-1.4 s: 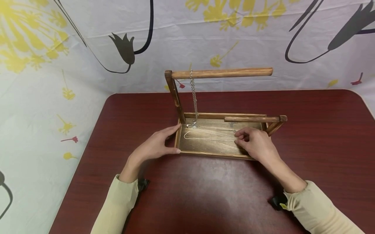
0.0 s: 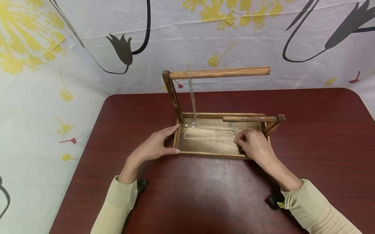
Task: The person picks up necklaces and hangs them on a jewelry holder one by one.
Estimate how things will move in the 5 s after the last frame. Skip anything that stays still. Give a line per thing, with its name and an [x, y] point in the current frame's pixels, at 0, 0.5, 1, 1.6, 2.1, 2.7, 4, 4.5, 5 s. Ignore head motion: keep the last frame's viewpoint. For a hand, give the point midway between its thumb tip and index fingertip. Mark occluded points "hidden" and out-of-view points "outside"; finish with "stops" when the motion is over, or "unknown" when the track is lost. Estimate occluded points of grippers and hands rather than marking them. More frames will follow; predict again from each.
thin silver snake-chain necklace: [211, 136] [211, 136] [211, 136] [211, 136] [211, 136] [212, 136] [220, 141] [227, 144] [234, 141]
right hand: [240, 141] [239, 140] [239, 137] [238, 136] [236, 138] [236, 137] [237, 137] [241, 136] [247, 130]

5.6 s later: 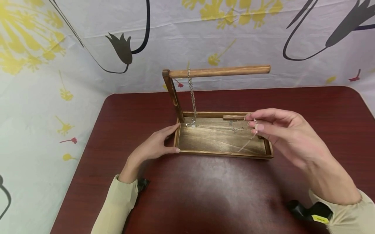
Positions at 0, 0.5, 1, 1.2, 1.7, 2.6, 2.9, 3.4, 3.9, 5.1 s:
thin silver snake-chain necklace: [243, 135] [250, 131] [262, 132] [264, 131] [277, 126] [302, 121] [305, 114] [311, 110] [302, 97] [281, 89]
right hand: [258, 123] [268, 117] [279, 119] [283, 118] [299, 112] [329, 100] [336, 95] [342, 84] [328, 72] [302, 65]

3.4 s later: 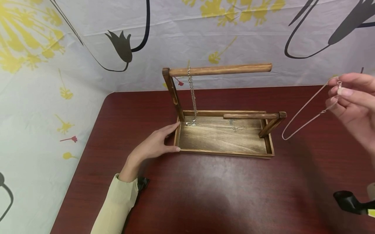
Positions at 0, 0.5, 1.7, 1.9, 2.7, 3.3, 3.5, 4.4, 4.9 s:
thin silver snake-chain necklace: [313, 109] [303, 96] [282, 87] [280, 85] [266, 83] [255, 83] [254, 82] [239, 85] [229, 86]
right hand: [345, 83] [331, 71] [304, 63] [300, 62] [286, 61] [274, 61] [269, 60] [249, 64] [236, 65]

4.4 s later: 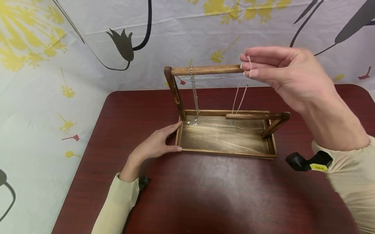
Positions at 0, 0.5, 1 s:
thin silver snake-chain necklace: [242, 84] [232, 85] [224, 89]
right hand: [254, 63] [240, 64] [227, 68]

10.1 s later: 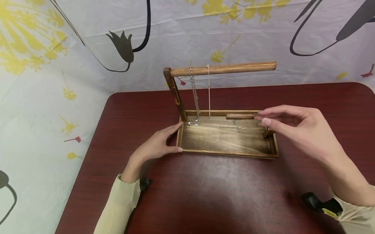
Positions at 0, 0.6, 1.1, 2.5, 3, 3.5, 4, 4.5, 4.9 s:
right hand: [266, 118] [260, 125] [257, 128] [249, 132] [246, 129] [245, 128] [241, 127] stops

